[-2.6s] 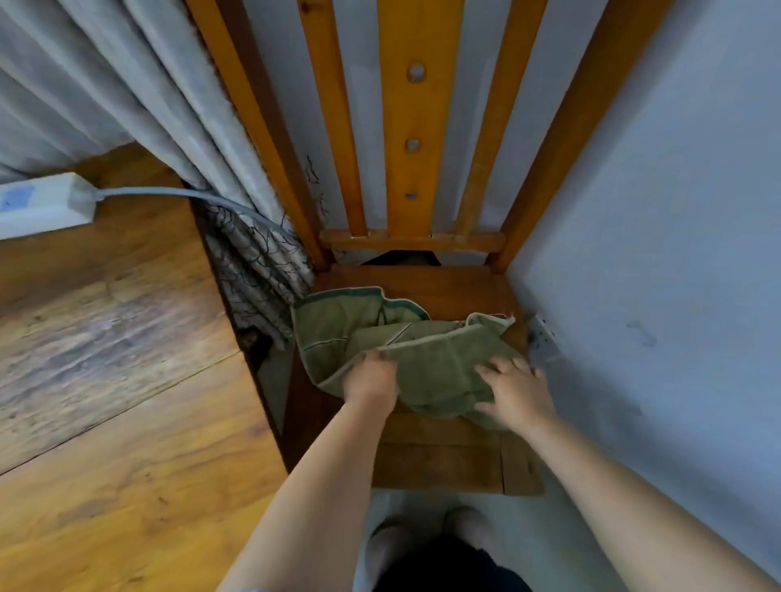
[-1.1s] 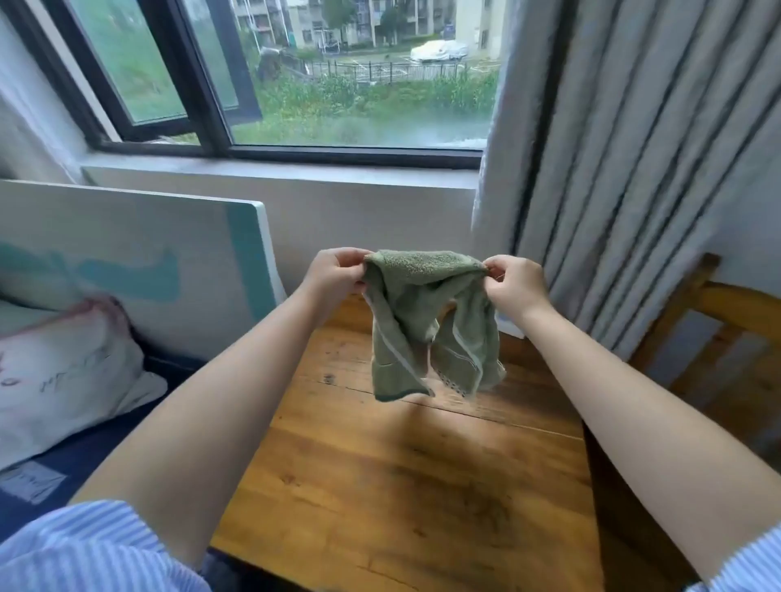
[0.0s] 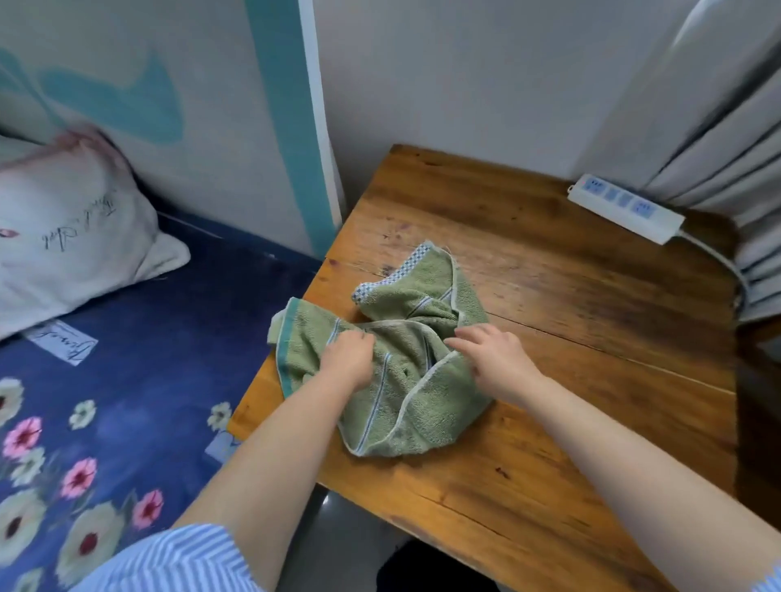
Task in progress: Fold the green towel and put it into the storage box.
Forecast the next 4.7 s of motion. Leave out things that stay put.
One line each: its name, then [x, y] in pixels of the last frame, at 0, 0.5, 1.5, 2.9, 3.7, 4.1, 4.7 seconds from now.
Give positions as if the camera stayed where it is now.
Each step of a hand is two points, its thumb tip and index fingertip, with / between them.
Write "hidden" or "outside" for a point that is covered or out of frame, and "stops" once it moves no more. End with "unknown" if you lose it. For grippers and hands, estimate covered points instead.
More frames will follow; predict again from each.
green striped towel: [403, 364] [422, 377] [485, 413] [505, 246] [560, 100] [481, 337] [471, 376]
left hand: [365, 361]/[368, 338] [371, 412]/[364, 407] [459, 428]/[464, 417] [393, 71]/[393, 77] [387, 21]/[393, 29] [362, 348]/[348, 354] [390, 320]/[381, 323]
right hand: [475, 363]/[442, 332] [550, 406]/[544, 402] [561, 473]/[560, 480] [762, 111]/[753, 120] outside/[761, 31] [580, 443]/[578, 454] [564, 402]/[559, 408]

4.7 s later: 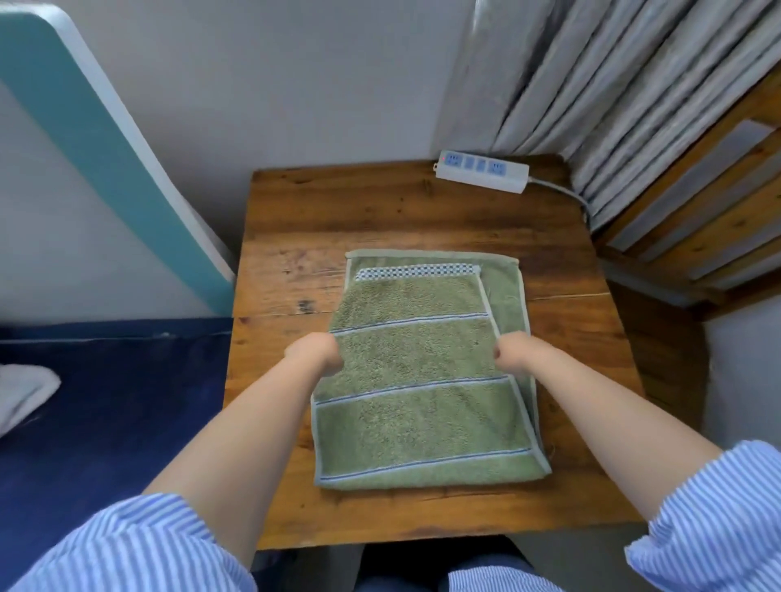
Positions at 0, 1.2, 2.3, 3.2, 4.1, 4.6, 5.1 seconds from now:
green striped towel: [423, 372] [436, 349] [435, 336] [435, 183] [404, 190] [404, 317] [405, 334]
left hand: [331, 358]/[324, 364] [373, 258]/[368, 262] [345, 232]/[339, 236] [242, 20]/[249, 24] [257, 211]/[279, 198] [303, 405]/[313, 407] [317, 389]/[318, 394]
right hand: [504, 361]/[501, 367] [527, 274]/[515, 278] [528, 241]/[538, 235] [659, 32]/[631, 17] [540, 200]/[528, 196] [510, 392]/[494, 391] [478, 383]/[492, 388]

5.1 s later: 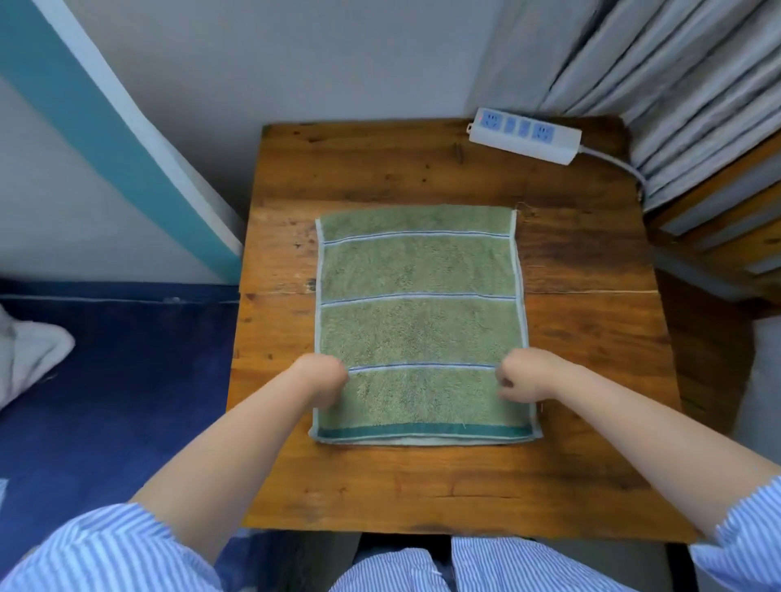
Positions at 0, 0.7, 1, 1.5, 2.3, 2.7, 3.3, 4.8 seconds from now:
green striped towel: [421, 325] [421, 325] [421, 325] [423, 329] [422, 381] [421, 383] [424, 385] [420, 377]
left hand: [324, 382]/[326, 384] [385, 245]/[378, 226] [344, 240]/[337, 217] [329, 227]/[336, 222] [296, 431]/[303, 428] [302, 479]/[315, 456] [388, 358]/[380, 324] [376, 420]/[356, 390]
right hand: [497, 387]/[512, 394] [411, 246]/[407, 219] [481, 230]/[486, 205] [497, 225]/[486, 221] [553, 405]/[536, 400] [533, 448]/[516, 432] [395, 356]/[394, 322] [515, 426]/[540, 412]

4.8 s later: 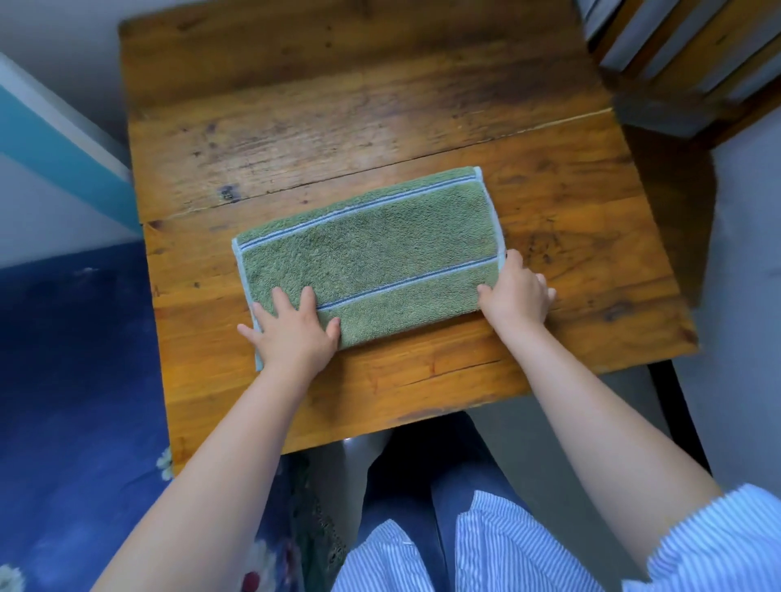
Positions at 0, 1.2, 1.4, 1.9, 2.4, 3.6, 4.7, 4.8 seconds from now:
green striped towel: [372, 262] [445, 236] [456, 210] [460, 242] [453, 261] [462, 265] [1, 359] outside
left hand: [333, 317]/[305, 295] [417, 108]/[423, 97] [406, 89]/[410, 81] [398, 231]/[402, 229] [393, 311]/[407, 300] [427, 237]/[416, 197] outside outside
right hand: [484, 284]/[507, 263] [512, 118]/[502, 111] [522, 83]/[509, 74] [551, 243]/[531, 231] [527, 328]/[512, 315] [513, 230]/[537, 207] [85, 277]/[40, 264] outside

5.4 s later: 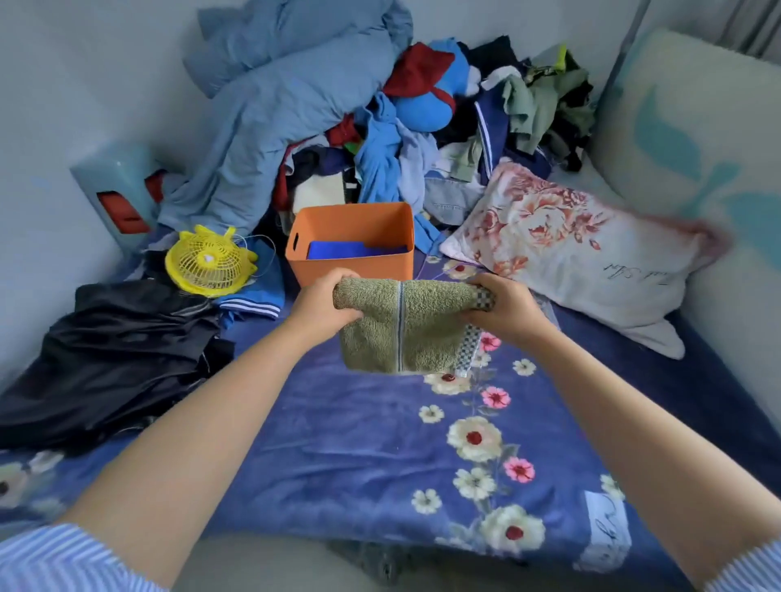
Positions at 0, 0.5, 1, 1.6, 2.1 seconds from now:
green striped towel: [410, 325] [346, 240] [358, 198] [382, 252] [381, 262]
left hand: [360, 312]/[359, 279] [314, 233]/[303, 225] [334, 191]/[324, 188] [366, 243]/[356, 241] [374, 261]/[367, 246]
right hand: [458, 314]/[461, 287] [383, 230]/[389, 222] [387, 186]/[389, 184] [403, 237]/[408, 232] [391, 258]/[399, 246]

